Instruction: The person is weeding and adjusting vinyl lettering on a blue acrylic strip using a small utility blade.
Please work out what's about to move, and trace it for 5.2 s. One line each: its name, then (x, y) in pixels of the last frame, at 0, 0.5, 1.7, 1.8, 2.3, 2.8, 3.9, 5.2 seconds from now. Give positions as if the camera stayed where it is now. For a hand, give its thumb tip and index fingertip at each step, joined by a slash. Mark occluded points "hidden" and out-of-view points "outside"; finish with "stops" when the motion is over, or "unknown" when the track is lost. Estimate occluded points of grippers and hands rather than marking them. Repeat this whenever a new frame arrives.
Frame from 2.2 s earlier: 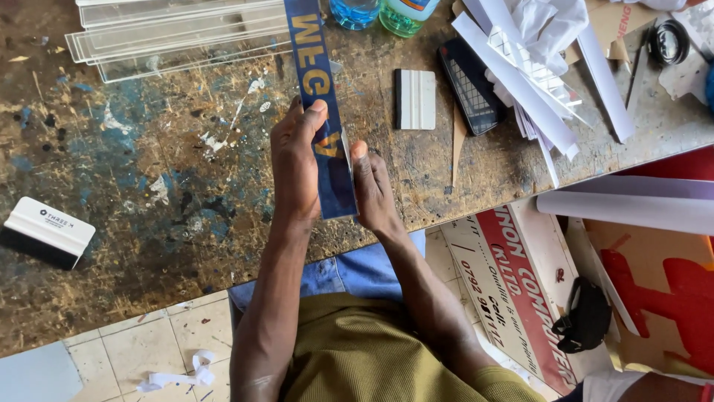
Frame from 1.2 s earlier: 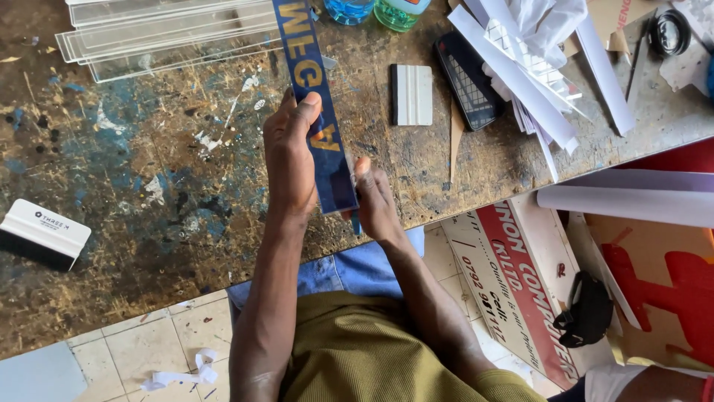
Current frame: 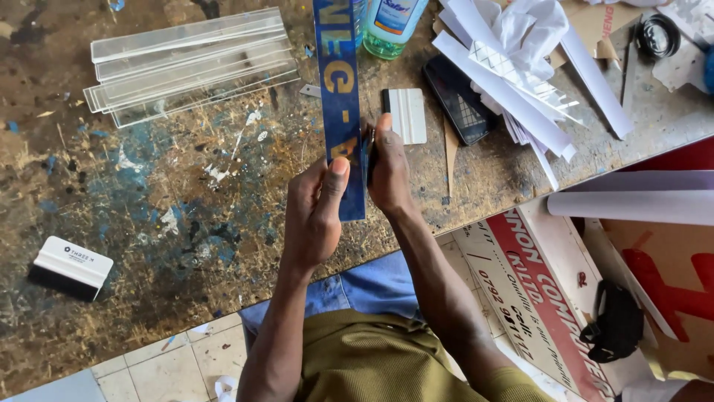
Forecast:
blue acrylic strip with gold lettering: (338, 65) (327, 68) (303, 53) (305, 49) (320, 50) (325, 53) (369, 36) (337, 51)
blue-handled utility knife: (368, 154) (357, 162) (348, 212) (355, 214) (374, 180) (369, 165) (418, 158) (389, 161)
left hand: (340, 163)/(349, 198) (330, 161)/(344, 196) (312, 141)/(334, 171) (308, 136)/(331, 166) (320, 133)/(335, 170) (319, 139)/(324, 174) (354, 124)/(356, 165) (328, 139)/(335, 175)
right hand: (385, 112)/(344, 142) (366, 138)/(335, 170) (359, 191)/(334, 226) (377, 184)/(341, 219) (351, 165)/(341, 141) (340, 167)/(344, 170) (383, 147)/(379, 142) (352, 167)/(361, 144)

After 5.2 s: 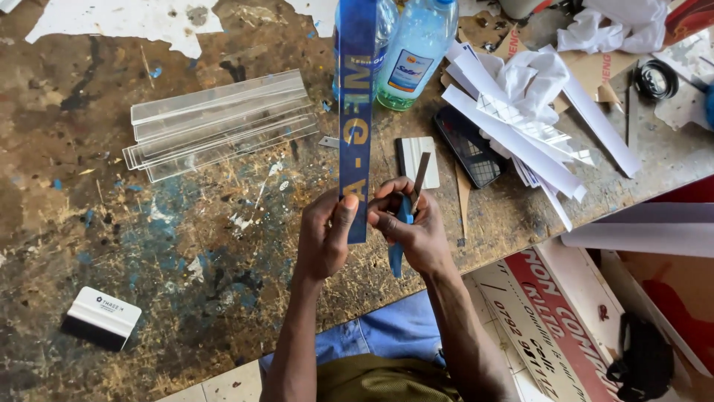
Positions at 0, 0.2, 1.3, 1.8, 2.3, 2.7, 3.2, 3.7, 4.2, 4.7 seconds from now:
blue acrylic strip with gold lettering: (356, 116) (328, 110) (348, 113) (386, 120) (409, 135) (414, 137) (406, 140) (392, 132) (396, 144) (354, 160)
blue-handled utility knife: (406, 212) (393, 233) (436, 200) (422, 221) (436, 202) (448, 181) (434, 202) (423, 221) (420, 229) (404, 231)
left hand: (348, 195)/(354, 226) (333, 191)/(341, 220) (349, 197)/(353, 227) (381, 199)/(390, 220) (392, 215)/(387, 237) (397, 220)/(391, 240) (393, 218)/(397, 228) (384, 207)/(383, 229) (394, 187)/(382, 184) (365, 173)/(373, 180)
right hand: (370, 218)/(379, 196) (357, 244)/(364, 217) (404, 193)/(402, 199) (390, 212)/(391, 202) (413, 184)/(402, 185) (423, 160)/(419, 166) (407, 188)/(405, 187) (392, 213)/(394, 201) (388, 223)/(392, 211) (374, 238)/(375, 227)

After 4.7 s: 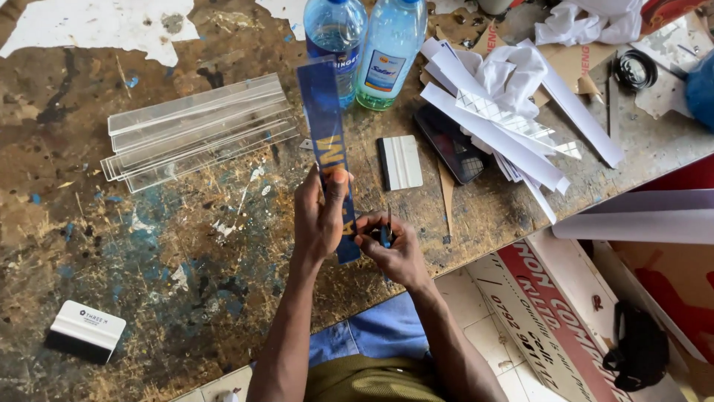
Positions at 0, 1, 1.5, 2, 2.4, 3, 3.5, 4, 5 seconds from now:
blue acrylic strip with gold lettering: (330, 163) (316, 173) (307, 177) (309, 180) (314, 168) (332, 162) (339, 162) (340, 162) (216, 201)
blue-handled utility knife: (386, 232) (380, 235) (372, 235) (374, 233) (380, 232) (391, 216) (384, 221) (384, 217) (378, 220)
left hand: (338, 176)/(349, 183) (287, 170)/(326, 174) (289, 173)/(305, 187) (245, 169)/(294, 201) (318, 201)/(327, 217) (354, 226)/(343, 260) (347, 223)/(345, 258) (342, 228)/(339, 261) (338, 213)/(331, 238)
right hand: (356, 240)/(356, 229) (354, 238)/(352, 225) (349, 244)/(345, 234) (349, 242)/(345, 230) (351, 234)/(348, 221) (369, 200)/(356, 194) (356, 222)/(351, 204) (360, 209)/(355, 206) (345, 224)/(344, 217)

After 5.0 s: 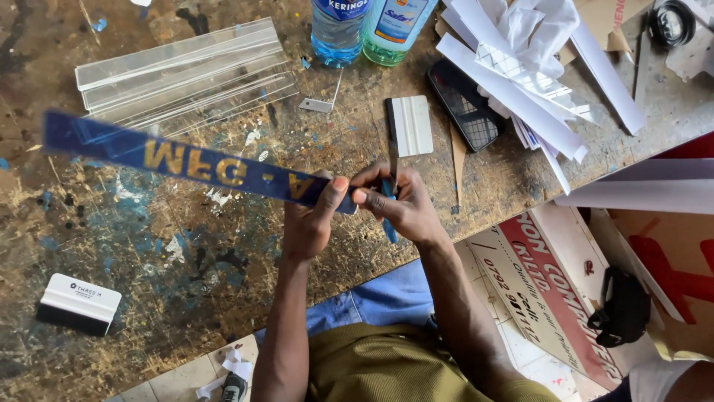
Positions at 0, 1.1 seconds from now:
blue acrylic strip with gold lettering: (210, 168) (198, 224)
blue-handled utility knife: (389, 190) (387, 160)
left hand: (345, 181)/(337, 208) (313, 176)/(329, 192)
right hand: (353, 194)/(351, 186) (365, 171)/(366, 154)

